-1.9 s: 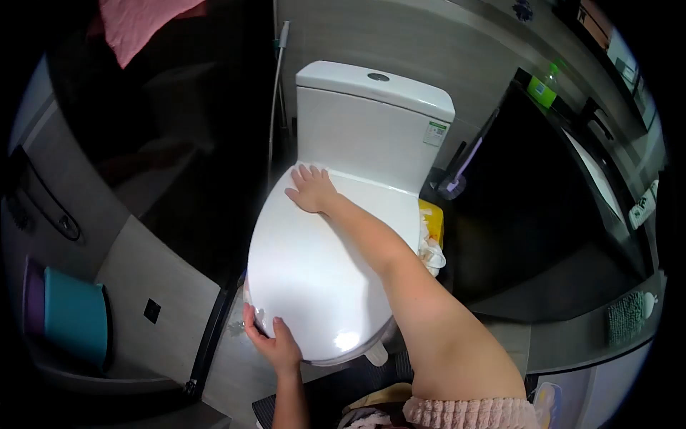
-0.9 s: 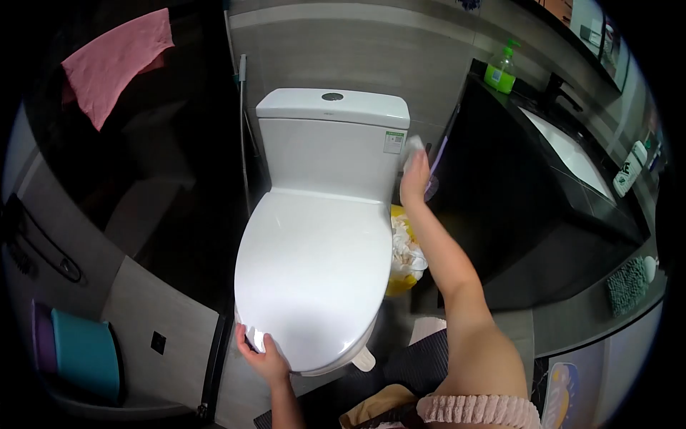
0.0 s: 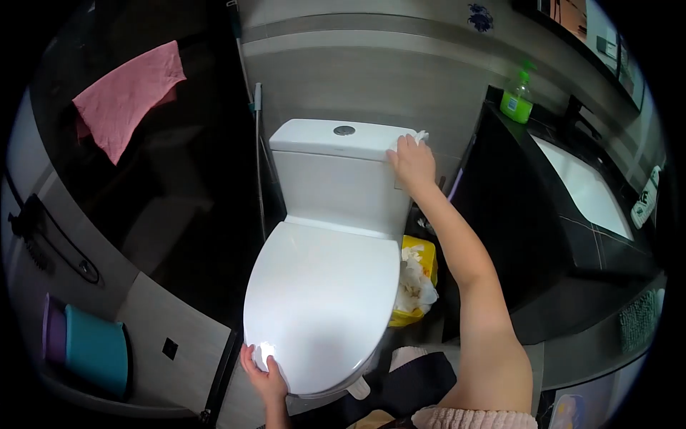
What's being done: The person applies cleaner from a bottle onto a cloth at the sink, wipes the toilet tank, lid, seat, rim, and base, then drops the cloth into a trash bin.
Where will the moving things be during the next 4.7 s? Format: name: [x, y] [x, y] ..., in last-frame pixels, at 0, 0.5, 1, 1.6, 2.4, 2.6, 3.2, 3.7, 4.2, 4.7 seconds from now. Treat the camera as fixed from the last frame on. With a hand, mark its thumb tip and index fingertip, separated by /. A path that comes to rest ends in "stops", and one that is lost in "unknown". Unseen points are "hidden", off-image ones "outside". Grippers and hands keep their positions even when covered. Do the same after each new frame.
white cleaning cloth: [418, 137] [411, 124] [358, 110] [309, 108] [304, 114] [322, 113] [385, 113] stops
left hand: [270, 361]/[251, 348] [271, 359]/[253, 347] [299, 355]/[242, 347] [299, 353]/[242, 346] [301, 359]/[243, 347] stops
right hand: [384, 152]/[396, 140] [382, 130]/[394, 126] [326, 116]/[350, 112] [299, 137]/[297, 122] [297, 114]/[307, 117] [356, 117]/[367, 127] [372, 129]/[385, 119] [376, 121]/[380, 118] [390, 130]/[390, 125] [383, 123]/[384, 121]

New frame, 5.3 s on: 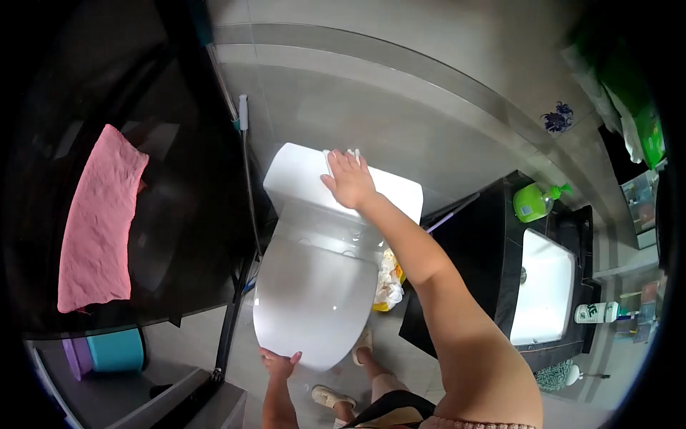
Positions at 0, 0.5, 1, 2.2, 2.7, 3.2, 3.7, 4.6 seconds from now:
white cleaning cloth: [341, 157] [277, 160] [362, 234] [428, 207] [360, 157] [424, 186] [276, 144] [269, 172]
right hand: [325, 176]/[332, 155] [272, 197]/[260, 178] [385, 243]/[368, 239] [433, 229]/[424, 215] [341, 176]/[351, 157] [390, 171]/[404, 178] [261, 169]/[269, 155] [288, 193]/[281, 179]

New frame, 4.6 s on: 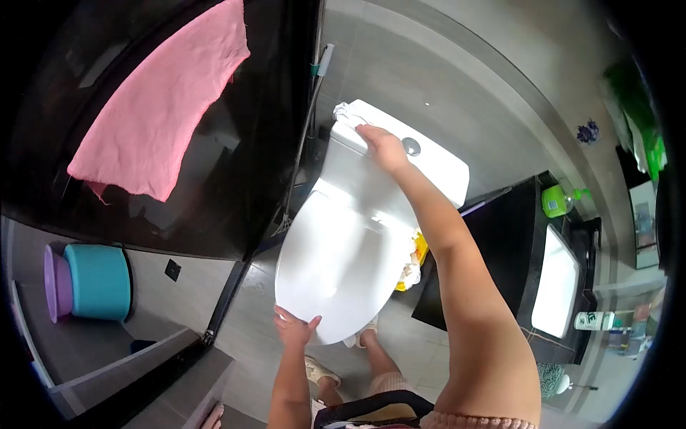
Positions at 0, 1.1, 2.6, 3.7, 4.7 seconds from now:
white cleaning cloth: [346, 116] [410, 127] [413, 240] [430, 220] [422, 213]
left hand: [320, 320]/[274, 308] [320, 320]/[274, 306] [314, 319]/[283, 307] [293, 321]/[281, 314] [293, 319]/[278, 314]
right hand: [361, 139]/[357, 125] [428, 156]/[436, 140] [403, 252]/[410, 239] [410, 236]/[419, 219] [413, 226]/[413, 214]

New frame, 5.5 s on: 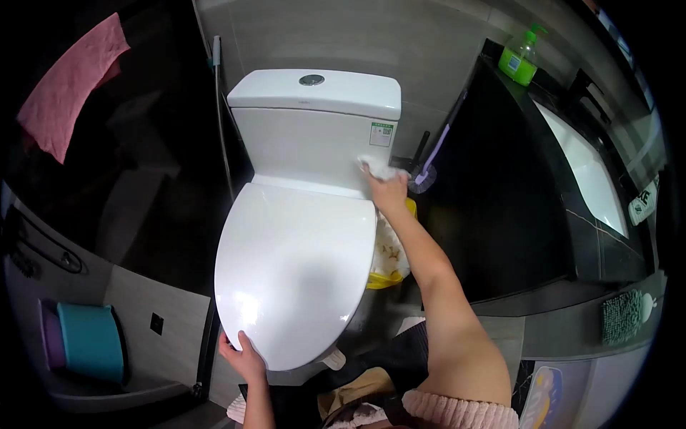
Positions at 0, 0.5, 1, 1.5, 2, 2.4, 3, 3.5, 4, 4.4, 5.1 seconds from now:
white cleaning cloth: [382, 169] [379, 160] [390, 150] [403, 122] [398, 129] [389, 171] [391, 174] [334, 119] [344, 179] [421, 246] [387, 91]
white toilet lid: [294, 271] [294, 271] [294, 271] [294, 271] [294, 271] [294, 271] [294, 271] [294, 271] [288, 273] [274, 264] [297, 103]
toilet seat with bear-print cover: hidden hidden hidden hidden hidden hidden hidden hidden hidden [289, 339] [287, 148]
left hand: [240, 334]/[226, 333] [241, 336]/[226, 333] [241, 334]/[227, 332] [238, 333]/[226, 333] [239, 332]/[226, 331] [239, 332]/[225, 332] [240, 332]/[225, 332] [240, 333]/[226, 332] [240, 332]/[227, 329] [183, 308]/[184, 293] [201, 79]/[200, 76]
right hand: [379, 180]/[363, 164] [381, 179]/[364, 164] [385, 171]/[377, 152] [390, 128]/[402, 113] [389, 129]/[392, 122] [392, 168]/[383, 171] [390, 173]/[383, 171] [331, 141]/[326, 118] [352, 177]/[342, 174] [434, 240]/[422, 224] [384, 105]/[385, 99]

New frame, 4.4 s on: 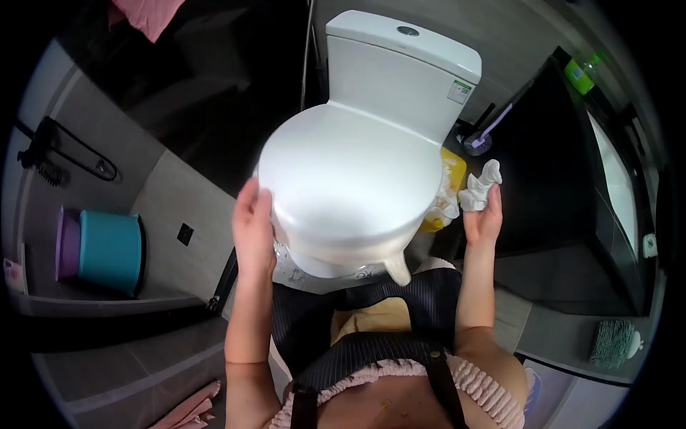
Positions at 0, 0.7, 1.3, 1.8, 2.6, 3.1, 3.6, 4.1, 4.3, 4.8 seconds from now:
white cleaning cloth: [480, 187] [484, 58] [467, 45] [426, 30] [322, 70] [368, 116] [419, 53] [456, 53] [436, 120] hidden
white toilet lid: [349, 174] [397, 45] [392, 58] stops
toilet seat with bear-print cover: [348, 245] [384, 78] [349, 179] [351, 197] stops
left hand: [264, 189]/[262, 179] outside [273, 191]/[272, 161] [292, 230]/[284, 220] stops
right hand: [491, 185]/[485, 169] [481, 67]/[479, 63] [461, 59]/[459, 48] [412, 38]/[411, 31] [326, 86]/[319, 74] [367, 125]/[371, 125] [416, 68]/[415, 60] [453, 74]/[453, 57] [433, 137]/[432, 123] [326, 111]/[323, 108]

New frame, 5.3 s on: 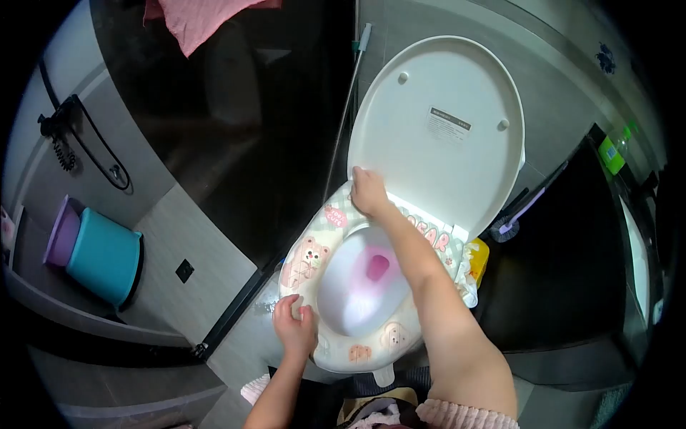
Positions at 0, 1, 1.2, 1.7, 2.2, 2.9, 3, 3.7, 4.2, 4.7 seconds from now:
white cleaning cloth: hidden [373, 169] [366, 131] [341, 137] [387, 188] [422, 206] [427, 208] [460, 226] [459, 239] [457, 253]
right hand: [352, 185]/[355, 177] [381, 185]/[371, 173] [365, 133]/[366, 128] [349, 134]/[354, 134] [392, 191]/[391, 193] [499, 188]/[498, 182] [485, 221]/[487, 216] [451, 245]/[457, 239] [454, 246]/[457, 235] [455, 264]/[461, 254]

